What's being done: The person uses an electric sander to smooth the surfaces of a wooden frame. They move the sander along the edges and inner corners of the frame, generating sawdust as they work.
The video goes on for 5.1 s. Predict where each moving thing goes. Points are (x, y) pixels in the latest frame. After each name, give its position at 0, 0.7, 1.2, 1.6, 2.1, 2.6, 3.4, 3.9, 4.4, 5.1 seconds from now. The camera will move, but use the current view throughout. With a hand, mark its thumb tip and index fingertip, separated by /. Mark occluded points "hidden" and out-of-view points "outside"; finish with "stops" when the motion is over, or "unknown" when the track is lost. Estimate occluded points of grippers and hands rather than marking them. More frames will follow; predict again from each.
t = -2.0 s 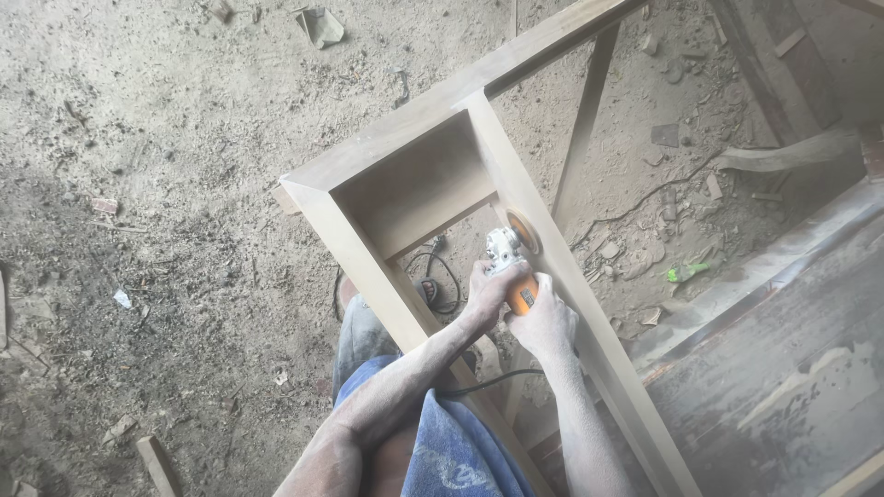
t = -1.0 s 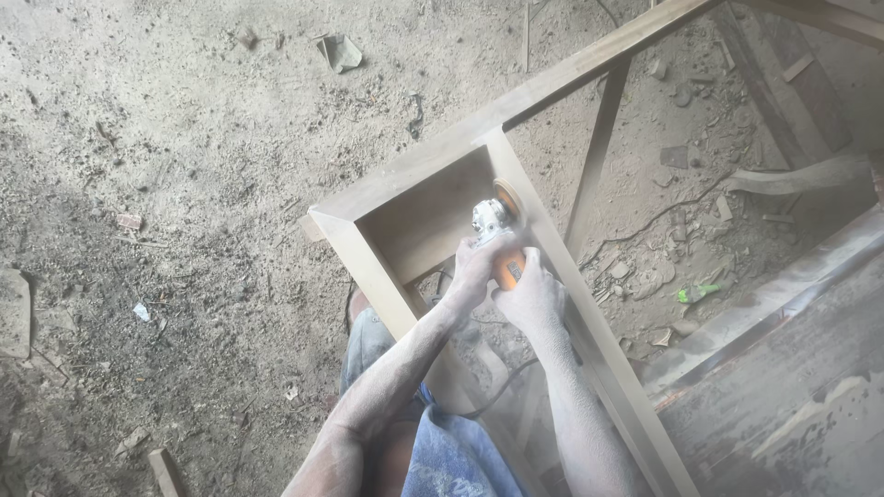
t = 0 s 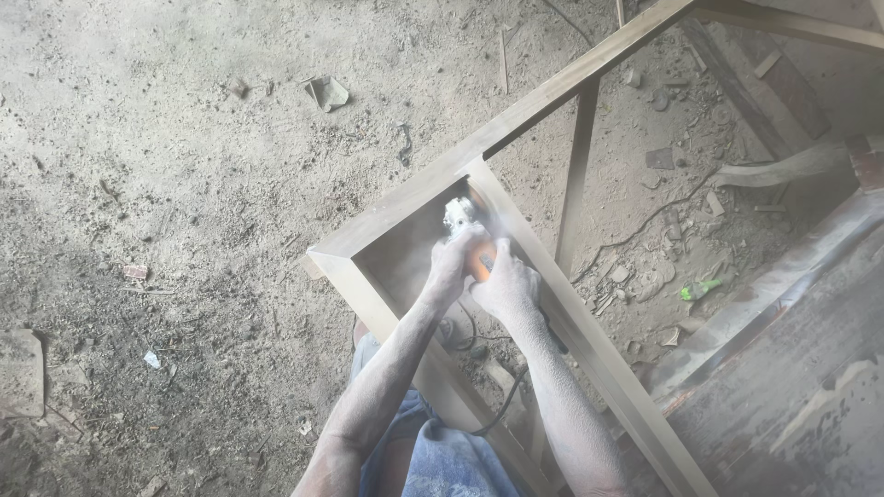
orange corded electric sander: (475, 248) (481, 263) (476, 256) (494, 279) (481, 258) (503, 284) (508, 288) (498, 279) (475, 250) (478, 254)
left hand: (477, 233)/(480, 234) (478, 241)/(484, 240) (474, 233)/(478, 230) (493, 260)/(497, 261) (480, 239)/(486, 242) (504, 270)/(508, 272) (512, 273)/(496, 280) (499, 267)/(504, 270) (476, 235)/(482, 243) (480, 241)/(486, 245)
right hand: (474, 286)/(499, 247) (492, 297)/(507, 262) (484, 294)/(502, 257) (491, 311)/(515, 274) (477, 292)/(503, 254) (498, 322)/(524, 286) (495, 328)/(523, 289) (487, 317)/(512, 279) (469, 289)/(493, 252) (471, 295)/(495, 255)

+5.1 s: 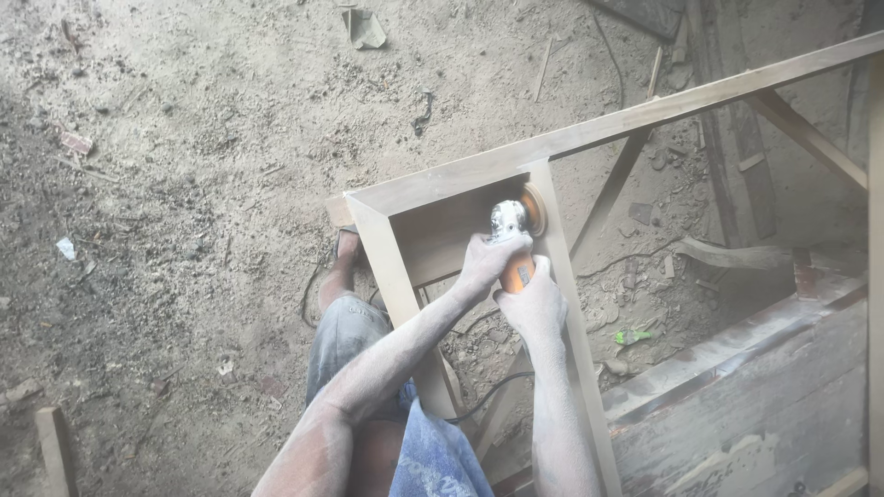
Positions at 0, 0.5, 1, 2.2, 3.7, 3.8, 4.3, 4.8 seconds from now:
orange corded electric sander: (514, 257) (515, 254) (514, 252) (533, 345) (542, 427) (537, 430) (500, 375) (415, 305)
left hand: (523, 245)/(522, 250) (525, 243)/(521, 251) (523, 239)/(520, 245) (542, 335)/(541, 336) (552, 425)/(520, 400) (549, 436)/(517, 402) (475, 446)/(477, 381) (363, 370)/(350, 338)
right hand: (496, 294)/(529, 262) (497, 294)/(530, 264) (496, 290)/(531, 260) (516, 375)/(547, 346) (531, 460)/(560, 425) (526, 467)/(553, 427) (488, 420)/(477, 373) (434, 287)/(419, 278)

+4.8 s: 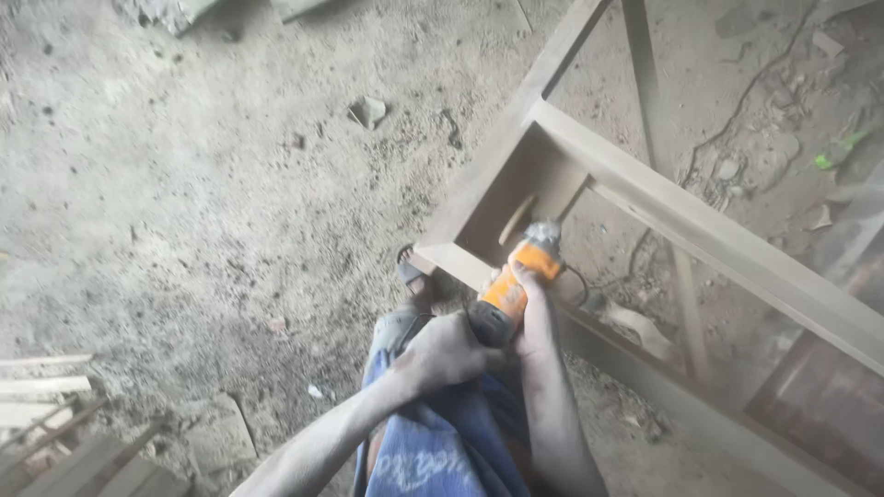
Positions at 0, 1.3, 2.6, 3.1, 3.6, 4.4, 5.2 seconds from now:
orange corded electric sander: (512, 287) (484, 255) (534, 184) (535, 188) (514, 220) (498, 242) (500, 241)
left hand: (501, 361)/(481, 343) (503, 262)/(488, 294) (560, 187)/(546, 225) (555, 194)/(541, 229) (540, 227)/(528, 254) (519, 251)/(509, 277) (517, 252)/(506, 284)
right hand: (519, 263)/(506, 264) (490, 233)/(465, 246) (533, 162)/(515, 177) (535, 160)/(516, 171) (512, 198)/(496, 207) (498, 216)/(480, 230) (503, 213)/(480, 228)

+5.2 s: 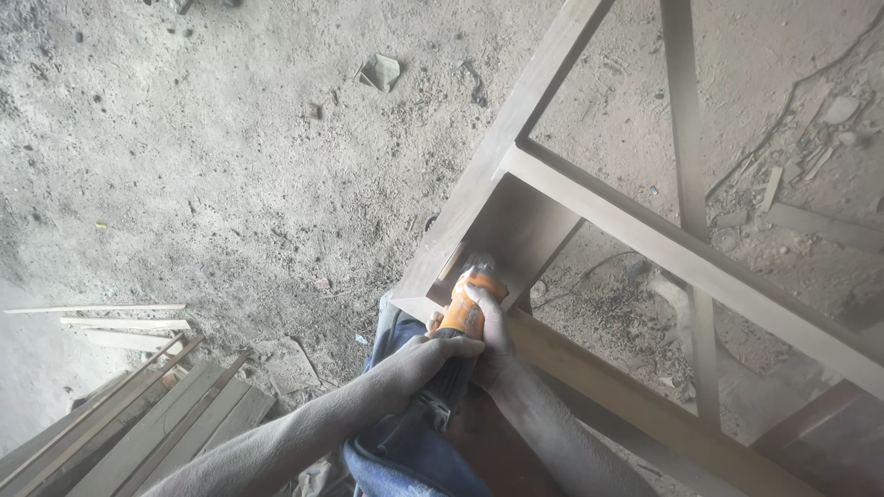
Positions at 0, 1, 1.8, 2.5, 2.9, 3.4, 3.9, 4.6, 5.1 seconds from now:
orange corded electric sander: (466, 316) (465, 316) (465, 323) (466, 314) (464, 317) (482, 292) (464, 321) (556, 356) (554, 370)
left hand: (473, 343)/(468, 362) (474, 346)/(478, 353) (476, 350)/(478, 358) (474, 343)/(473, 358) (470, 344)/(471, 363) (492, 324)/(488, 341) (473, 346)/(473, 360) (446, 287)/(391, 234) (470, 236)/(435, 190)
right hand: (472, 282)/(451, 291) (472, 284)/(448, 296) (473, 288)/(449, 299) (475, 281)/(449, 295) (471, 284)/(448, 297) (491, 263)/(469, 279) (469, 287)/(447, 301) (571, 333)/(545, 331) (567, 343)/(544, 341)

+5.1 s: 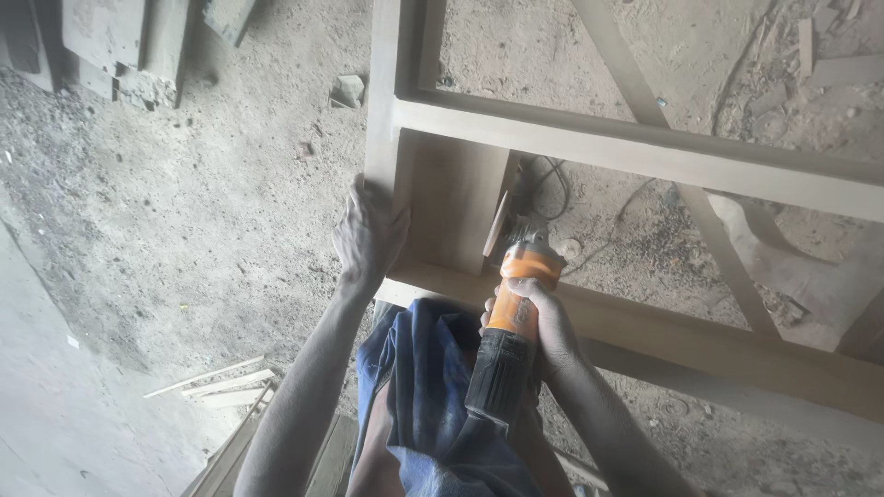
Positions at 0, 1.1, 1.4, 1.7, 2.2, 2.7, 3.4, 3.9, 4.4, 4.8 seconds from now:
orange corded electric sander: (514, 315) (493, 303) (490, 305) (496, 303) (495, 308) (517, 323) (285, 399) (288, 426) (373, 404) (491, 467)
left hand: (407, 207)/(355, 172) (388, 292)/(386, 274) (393, 297)/(391, 270) (385, 298)/(384, 282) (410, 216)/(389, 175) (404, 272)/(378, 222) (276, 309)/(294, 307) (254, 276)/(268, 276) (307, 301)/(298, 295) (313, 345)/(300, 339)
right hand: (515, 282)/(501, 288) (485, 275)/(479, 281) (482, 277)/(478, 284) (490, 278)/(484, 282) (489, 282)/(482, 283) (522, 303)/(507, 293) (284, 397)/(289, 354) (291, 436)/(300, 388) (390, 413)/(399, 361) (508, 470)/(536, 427)

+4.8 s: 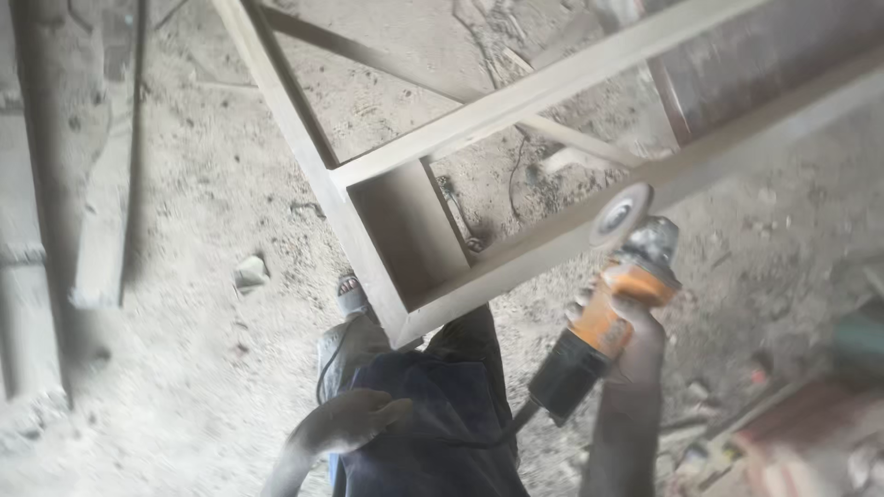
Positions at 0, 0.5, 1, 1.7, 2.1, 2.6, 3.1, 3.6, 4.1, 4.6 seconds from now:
orange corded electric sander: (608, 318) (669, 195) (564, 193) (570, 184) (679, 140) (772, 157) (862, 116) (847, 70) (819, 11) outside
left hand: (402, 406)/(385, 425) (492, 382)/(496, 416) (564, 256)/(586, 277) (616, 172)/(634, 185) (614, 238)/(600, 247) (464, 161)/(427, 167) (504, 88)/(507, 88) (854, 52)/(787, 95) (823, 43)/(786, 33) (854, 8)/(821, 5)
right hand: (617, 296)/(604, 268) (647, 199)/(631, 186) (547, 207)/(535, 207) (555, 200)/(554, 206) (671, 152)/(653, 156) (763, 139)/(738, 152) (872, 94)/(826, 104) (880, 45)/(833, 56) outside outside

